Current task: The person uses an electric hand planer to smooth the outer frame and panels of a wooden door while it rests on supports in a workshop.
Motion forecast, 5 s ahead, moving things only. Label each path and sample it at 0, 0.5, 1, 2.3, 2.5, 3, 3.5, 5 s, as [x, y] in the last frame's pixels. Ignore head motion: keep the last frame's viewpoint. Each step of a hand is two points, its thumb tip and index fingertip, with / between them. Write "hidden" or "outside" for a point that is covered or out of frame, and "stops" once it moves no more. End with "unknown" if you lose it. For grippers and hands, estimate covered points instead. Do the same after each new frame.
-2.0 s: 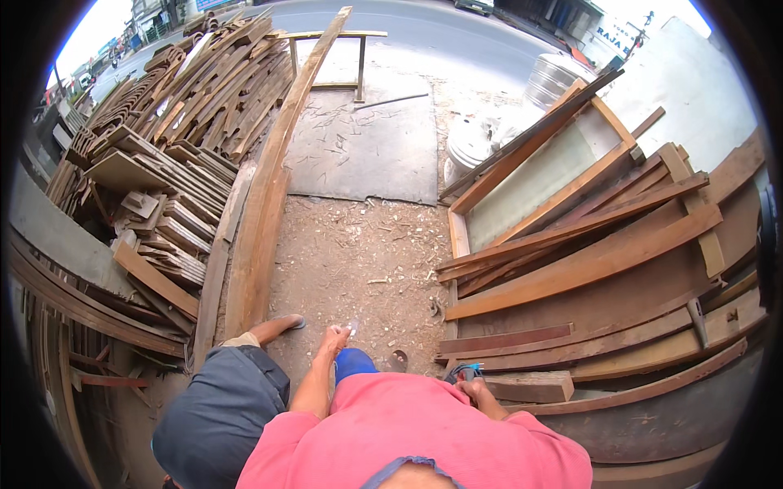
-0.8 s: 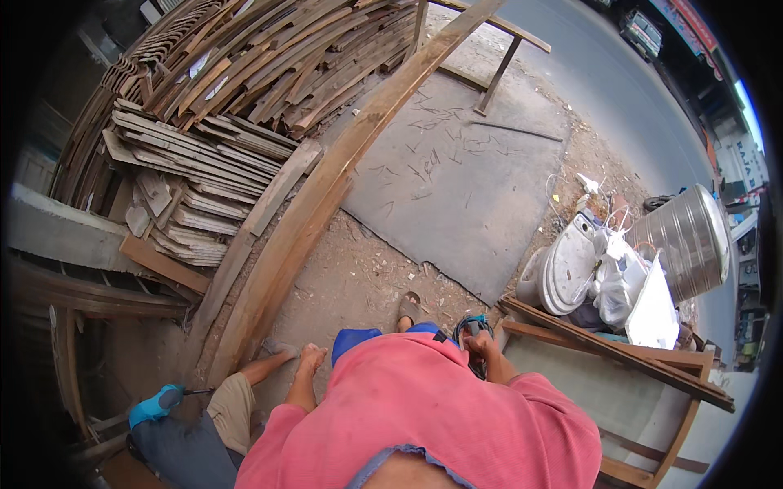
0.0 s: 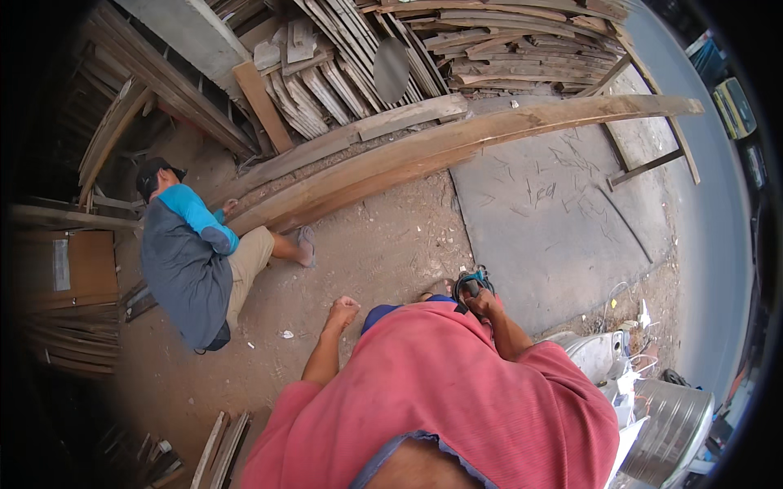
red electric hand planer: [475, 295] [453, 306] [405, 306] [270, 335] [252, 334] [197, 342] [166, 360] hidden
black power cord with blue plug: [475, 280] [450, 293] [398, 296] [266, 337] [249, 335] [191, 344] hidden hidden
left hand: [352, 310]/[347, 312] [323, 368]/[323, 373] [324, 388]/[325, 388] [287, 425]/[289, 426] [275, 428]/[276, 428] [241, 429]/[243, 430] [204, 433]/[209, 433] [185, 463]/[188, 462]
right hand: [458, 302]/[470, 299] [436, 304]/[446, 306] [408, 312]/[413, 301] [278, 344]/[279, 335] [257, 343]/[258, 335] [197, 346]/[199, 340] [165, 365]/[167, 360] [141, 413]/[141, 410]

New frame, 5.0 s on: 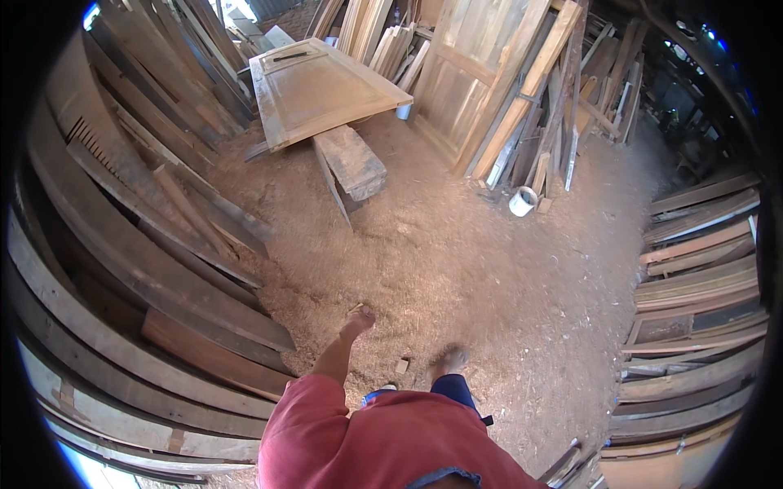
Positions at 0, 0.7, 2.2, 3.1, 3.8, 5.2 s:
red electric hand planer: hidden [542, 281] [434, 89] [394, 60] [357, 41] [331, 48]
black power cord with blue plug: hidden [543, 264] [427, 85] [386, 57] [350, 39] [339, 40]
left hand: [373, 315]/[369, 318] [412, 278]/[405, 281] [361, 116]/[346, 122] [344, 94]/[333, 94] [351, 73]/[339, 74] [327, 61]/[321, 67]
right hand: [489, 414]/[489, 419] [536, 276]/[537, 280] [432, 89]/[435, 91] [391, 59]/[393, 60] [353, 42]/[354, 43] [341, 38]/[341, 39]

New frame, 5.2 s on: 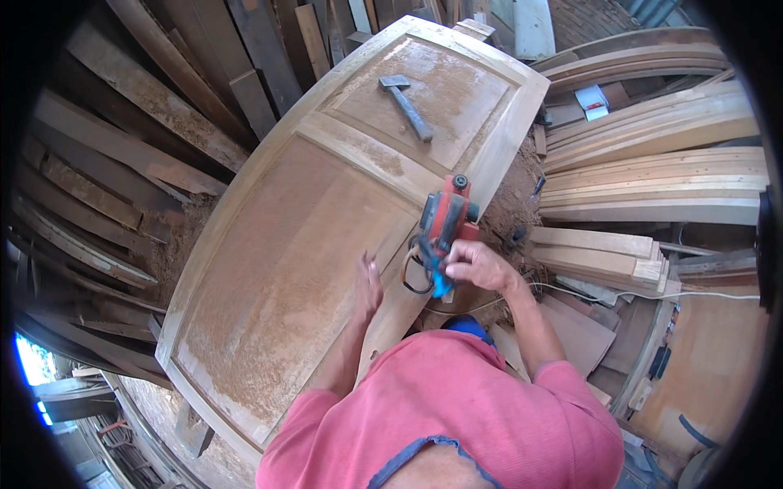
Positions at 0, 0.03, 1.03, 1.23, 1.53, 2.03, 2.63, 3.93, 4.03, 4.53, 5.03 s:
black power cord with blue plug: [431, 274] [432, 278] [416, 308] [434, 339] [444, 343] [436, 351] [464, 366] [497, 331] [508, 332] [558, 318] [451, 353]
left hand: [376, 265]/[366, 251] [380, 258]/[373, 243] [392, 308]/[385, 299] [433, 346]/[432, 342] [448, 352]/[448, 342] [444, 368]/[452, 368] [374, 377]/[379, 384] [388, 398]/[383, 396] [387, 396]/[382, 394] [406, 370]/[402, 369] [458, 300]/[447, 290]
right hand: [449, 269]/[451, 267] [451, 276]/[452, 276] [559, 276]/[557, 276] [521, 289]/[522, 286] [468, 350]/[463, 354] [439, 362]/[435, 363] [528, 316]/[521, 320] [538, 295]/[533, 300] [548, 296]/[543, 301] [557, 309]/[553, 311] [455, 351]/[451, 352]

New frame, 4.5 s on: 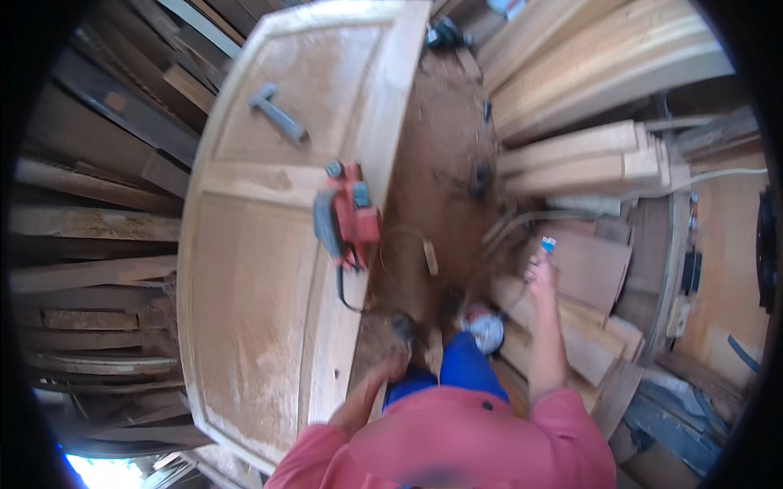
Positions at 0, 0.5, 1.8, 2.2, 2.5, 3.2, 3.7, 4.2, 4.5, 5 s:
red electric hand planer: [346, 218] [346, 218] [346, 218] [346, 218] [346, 218] [331, 219] [348, 216] [505, 153] [537, 156] [513, 105]
black power cord with blue plug: [543, 257] [443, 330] [445, 300] [438, 313] [427, 320] [374, 313] [374, 313] [374, 313] hidden hidden
white power strip: [431, 257] [424, 260] [431, 293] [427, 297] [418, 299] [404, 278] [404, 278] hidden hidden hidden
gray hatchet: [278, 114] [278, 114] [278, 114] [278, 114] [278, 114] [278, 114] [278, 114] [278, 114] [278, 114] [258, 118]
left hand: [399, 367]/[397, 366] [431, 272]/[418, 264] [434, 279]/[440, 276] [427, 290]/[434, 285] [418, 303]/[420, 294] [333, 334]/[313, 319] [357, 326]/[321, 310] [353, 321]/[320, 309] [358, 208]/[334, 205] [300, 150]/[289, 146]
right hand: [538, 246]/[535, 250] [446, 327]/[442, 330] [450, 306]/[456, 308] [441, 319]/[448, 319] [427, 325]/[433, 323] [334, 232]/[353, 203] [329, 214]/[337, 220] [484, 143]/[488, 149] [526, 139]/[525, 140] [507, 90]/[510, 99]

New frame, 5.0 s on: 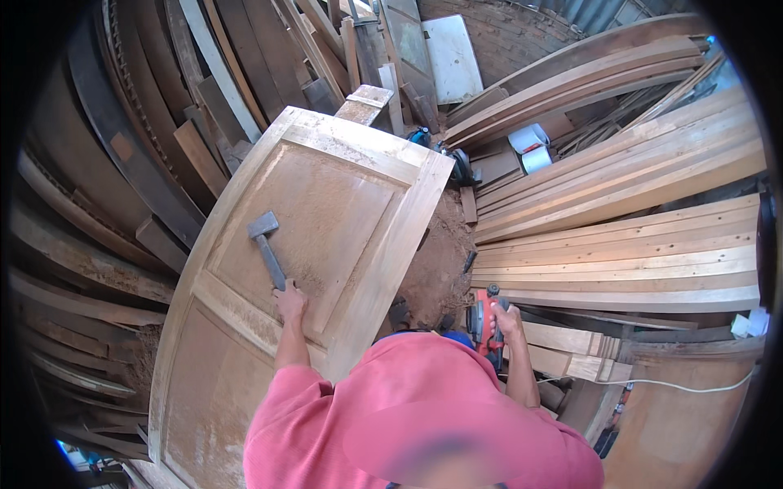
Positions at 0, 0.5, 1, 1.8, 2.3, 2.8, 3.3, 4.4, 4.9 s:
red electric hand planer: [492, 324] [505, 270] [496, 212] [484, 152] [458, 132] [448, 136] [444, 143] [422, 137] [406, 132]
left hand: [299, 292]/[290, 281] [280, 285]/[276, 279] [431, 231]/[416, 210] [397, 170]/[375, 162] [459, 199]/[445, 184] [468, 239]/[459, 241] [460, 222]/[463, 230] unknown
right hand: [493, 306]/[492, 314] [506, 247]/[509, 253] [493, 200]/[496, 206] [489, 152]/[489, 155] [464, 126]/[462, 141] [453, 134]/[457, 147] [452, 145]/[457, 157] [427, 139]/[434, 150] [407, 133]/[414, 144]

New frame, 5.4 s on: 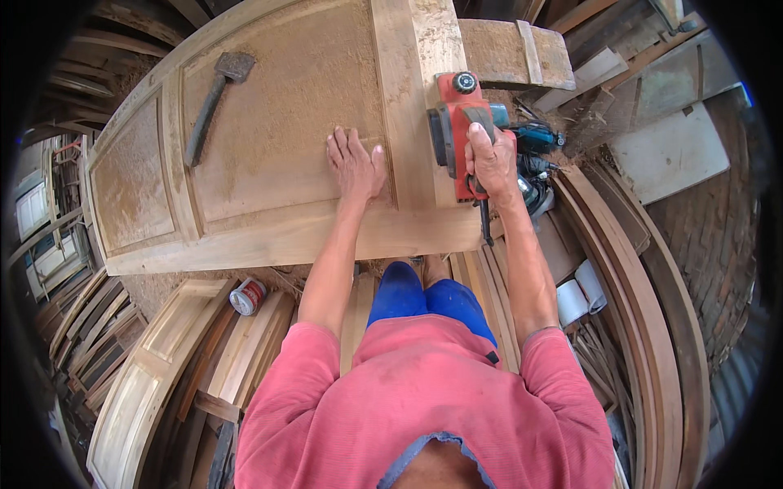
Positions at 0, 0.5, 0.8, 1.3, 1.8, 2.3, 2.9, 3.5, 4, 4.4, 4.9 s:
red electric hand planer: [467, 132] [459, 99] [455, 81] [451, 51] [442, 19] outside [463, 16] [482, 187] [457, 221] [456, 185] [451, 153]
left hand: [378, 150]/[351, 130] [397, 95]/[372, 81] [398, 97]/[372, 81] [399, 102]/[374, 84] [400, 104]/[372, 85] [401, 108]/[373, 89] [402, 107]/[375, 88] [423, 114]/[378, 84] [367, 116]/[340, 94] stops
right hand: [473, 123]/[470, 143] [467, 83]/[464, 105] [464, 62]/[459, 84] [456, 30]/[453, 52] outside/[445, 14] outside outside/[467, 14] [490, 200]/[481, 206] [457, 249]/[457, 252] [457, 205]/[458, 213] [454, 158]/[455, 175]

